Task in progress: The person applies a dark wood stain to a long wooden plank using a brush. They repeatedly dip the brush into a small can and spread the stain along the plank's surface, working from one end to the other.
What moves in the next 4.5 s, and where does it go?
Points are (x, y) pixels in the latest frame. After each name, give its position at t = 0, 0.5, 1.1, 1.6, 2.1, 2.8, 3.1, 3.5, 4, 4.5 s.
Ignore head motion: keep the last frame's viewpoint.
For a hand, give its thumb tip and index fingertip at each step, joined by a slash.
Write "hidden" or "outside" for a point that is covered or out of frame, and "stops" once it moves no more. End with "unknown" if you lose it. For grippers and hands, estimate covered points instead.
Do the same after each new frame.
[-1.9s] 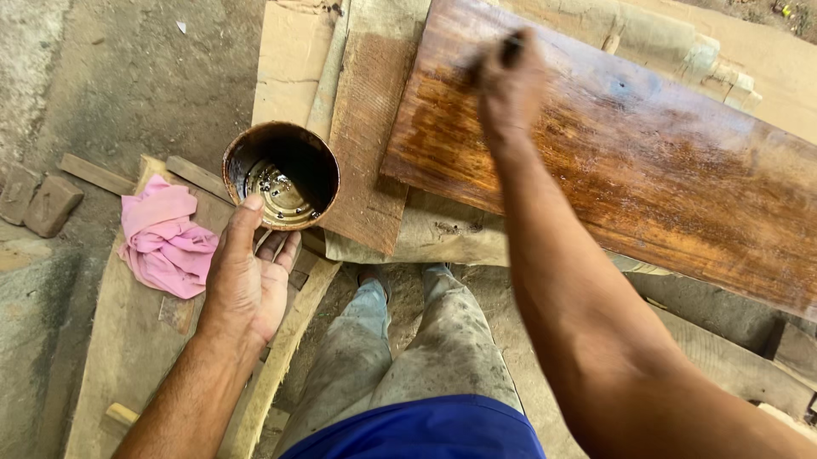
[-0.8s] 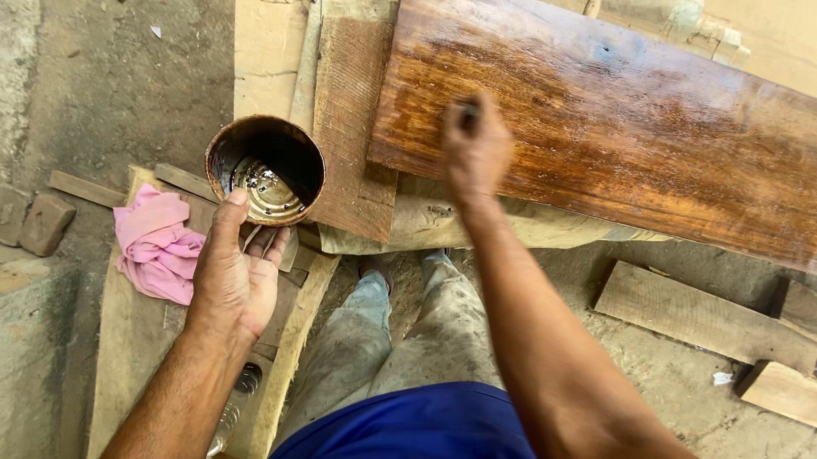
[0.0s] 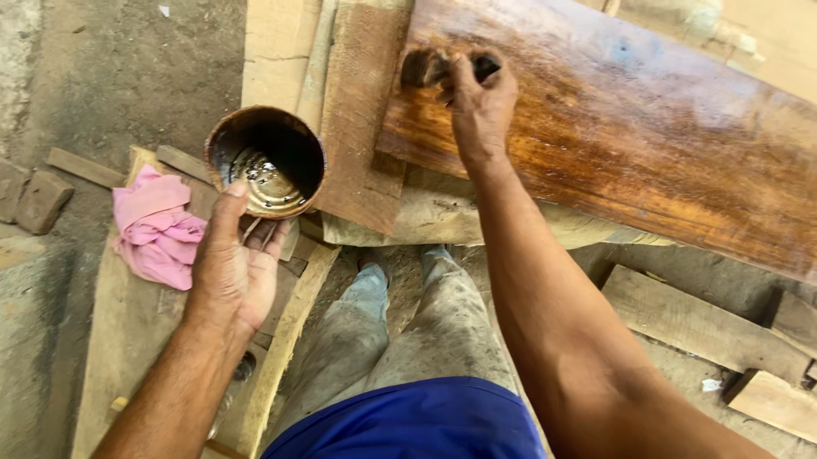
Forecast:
small metal can of stain: (266, 162) (274, 161) (279, 159) (282, 160) (278, 159) (284, 161) (266, 155) (258, 153) (245, 151) (230, 154)
paintbrush with dark handle: (448, 68) (462, 40) (408, 145) (442, 158) (491, 174) (396, 151) (601, 179) (513, 108) (491, 104) (467, 41)
left hand: (237, 190)/(248, 184) (240, 193)/(251, 184) (250, 187)/(259, 180) (252, 185)/(260, 177) (250, 187)/(259, 178) (254, 191)/(262, 181) (238, 185)/(247, 177) (231, 184)/(240, 176) (217, 183)/(231, 176) (202, 185)/(218, 179)
right hand: (478, 57)/(479, 65) (473, 43)/(471, 48) (428, 148)/(431, 150) (446, 156)/(446, 157) (504, 163)/(495, 175) (413, 159)/(414, 162) (626, 172)/(627, 180) (532, 114)/(534, 110) (527, 108)/(530, 109) (480, 41)/(488, 52)

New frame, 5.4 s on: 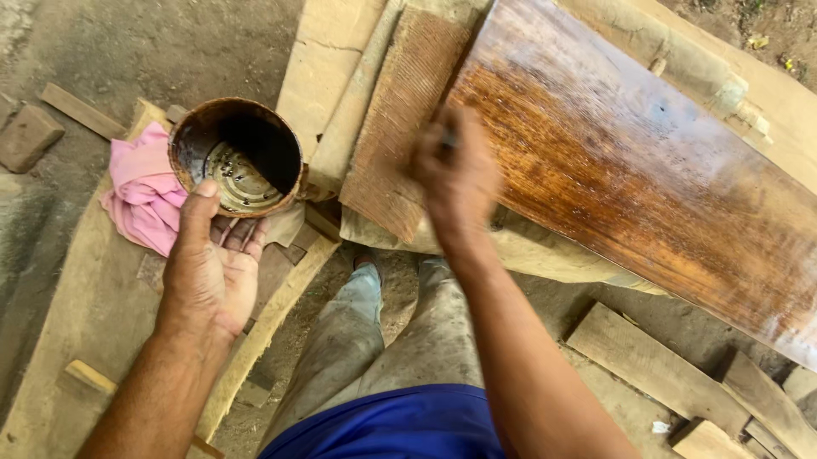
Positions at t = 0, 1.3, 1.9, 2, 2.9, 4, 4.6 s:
small metal can of stain: (236, 158) (253, 168) (252, 174) (263, 169) (244, 171) (256, 170) (257, 166)
paintbrush with dark handle: (437, 144) (451, 88) (524, 58) (477, 46) (549, 14) (643, 89) (662, 147)
left hand: (212, 188)/(224, 181) (222, 199)/(230, 188) (223, 203)/(234, 191) (229, 202)/(238, 191) (212, 207)/(224, 193) (225, 196)/(237, 185) (226, 197)/(241, 188)
right hand: (428, 128)/(432, 126) (456, 83)/(461, 80) (494, 33)/(504, 32) (480, 38)/(490, 24) (550, 4)/outside (650, 63)/(663, 59) (678, 135)/(681, 130)

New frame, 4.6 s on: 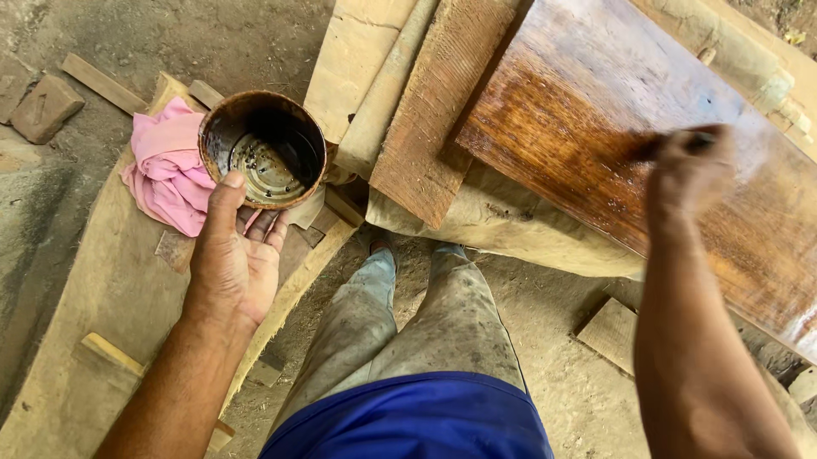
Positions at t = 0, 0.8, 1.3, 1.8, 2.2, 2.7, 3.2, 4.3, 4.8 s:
small metal can of stain: (263, 149) (254, 164) (255, 167) (255, 168) (258, 169) (259, 174) (261, 176) (281, 169) (322, 152)
paintbrush with dark handle: (670, 144) (537, 137) (551, 144) (570, 99) (584, 81) (565, 108) (479, 69) (448, 110) (530, 108)
left hand: (231, 183)/(242, 171) (222, 193)/(241, 183) (225, 194)/(242, 187) (224, 199)/(244, 190) (226, 199)/(247, 192) (231, 200)/(248, 192) (231, 205)/(249, 196) (253, 199)/(264, 188) (293, 185)/(301, 176)
right hand: (687, 133)/(691, 128) (570, 138)/(567, 141) (574, 127)/(577, 131) (596, 102)/(593, 108) (617, 88)/(615, 94) (600, 96)/(599, 95) (505, 70)/(506, 76) (480, 105)/(482, 110) (502, 83)/(509, 84)

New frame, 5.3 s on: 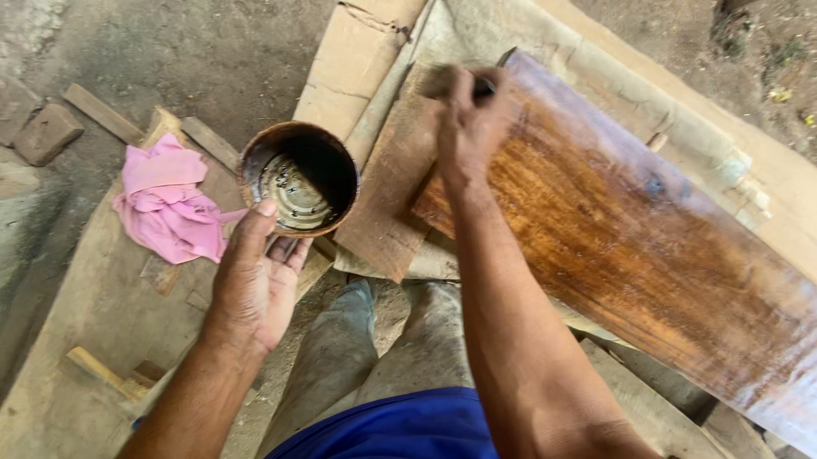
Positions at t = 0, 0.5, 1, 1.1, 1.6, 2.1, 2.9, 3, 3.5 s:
small metal can of stain: (299, 180) (301, 181) (307, 174) (303, 177) (312, 171) (325, 172) (341, 194) (347, 201) (360, 200)
paintbrush with dark handle: (462, 85) (539, 99) (498, 77) (518, 69) (573, 126) (654, 210) (660, 257) (511, 206) (541, 268)
left hand: (261, 208)/(273, 194) (266, 207)/(279, 192) (271, 208)/(281, 193) (270, 207)/(279, 193) (278, 200)/(288, 187) (294, 198)/(303, 184) (312, 219)/(316, 203) (317, 222)/(320, 206) (326, 219)/(327, 207)
right hand: (480, 80)/(486, 85) (523, 78)/(529, 80) (511, 72)/(511, 77) (518, 68)/(524, 71) (566, 84)/(566, 91) (681, 198)/(674, 207) (658, 246)/(657, 245) (506, 213)/(507, 212) (525, 265)/(531, 260)

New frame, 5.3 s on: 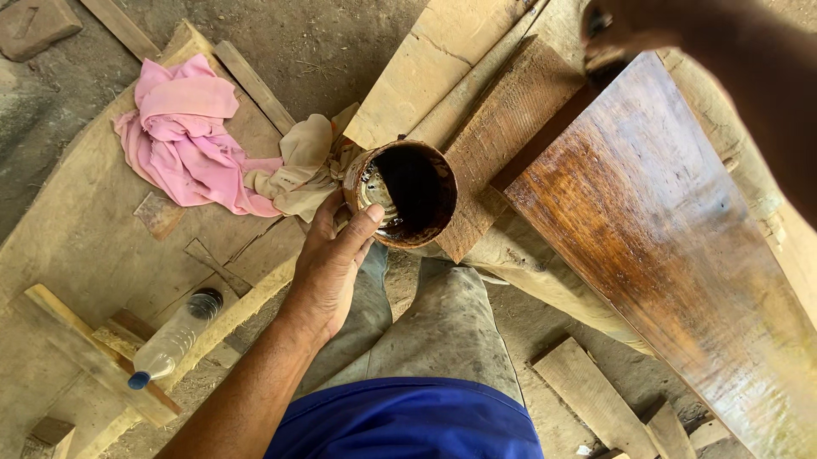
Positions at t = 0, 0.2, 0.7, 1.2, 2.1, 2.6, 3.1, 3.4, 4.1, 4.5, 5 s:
small metal can of stain: (402, 194) (402, 197) (416, 205) (503, 247) (703, 354) (740, 346) (758, 337) (792, 339) (810, 354) (816, 349) outside
paintbrush with dark handle: (600, 45) (521, 116) (523, 185) (590, 388) (650, 457) (692, 451) (740, 441) (782, 433) outside outside outside
left hand: (372, 214)/(361, 181) (373, 216)/(362, 184) (385, 226)/(377, 191) (478, 260)/(468, 241) (717, 373)/(672, 338) (770, 364)/(703, 329) (799, 358)/(721, 312) outside/(755, 318) outside/(781, 348) outside/(790, 340) outside/(803, 315)
right hand: (581, 60)/(583, 32) (520, 110)/(514, 97) (521, 184)/(522, 187) (607, 391)/(597, 386) outside/(650, 452) outside/(688, 449) (754, 455)/(741, 442) (794, 446)/(781, 435) outside outside outside

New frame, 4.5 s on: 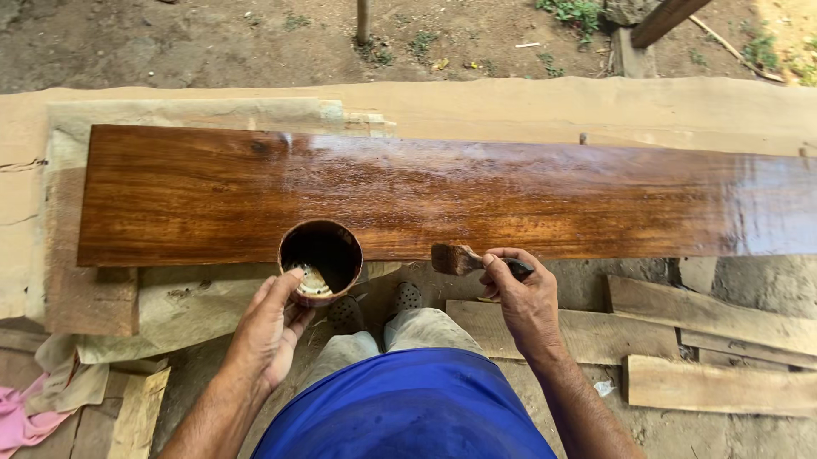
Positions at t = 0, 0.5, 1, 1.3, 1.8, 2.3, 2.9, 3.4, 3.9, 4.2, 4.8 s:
small metal can of stain: (320, 261) (310, 236) (319, 242) (320, 242) (322, 244) (372, 265) (449, 384) outside outside outside outside
paintbrush with dark handle: (479, 261) (468, 256) (463, 261) (462, 265) (467, 269) (535, 280) (491, 440) outside outside outside outside
left hand: (297, 273)/(301, 273) (287, 240)/(292, 246) (294, 246)/(300, 251) (296, 246)/(302, 251) (298, 248)/(308, 252) (350, 279)/(338, 263) (431, 419)/(371, 376) outside outside outside outside
right hand: (492, 260)/(489, 257) (479, 254)/(476, 254) (474, 259)/(472, 257) (474, 263)/(472, 260) (480, 267)/(476, 264) (562, 290)/(552, 279) outside/(481, 434) outside outside outside outside

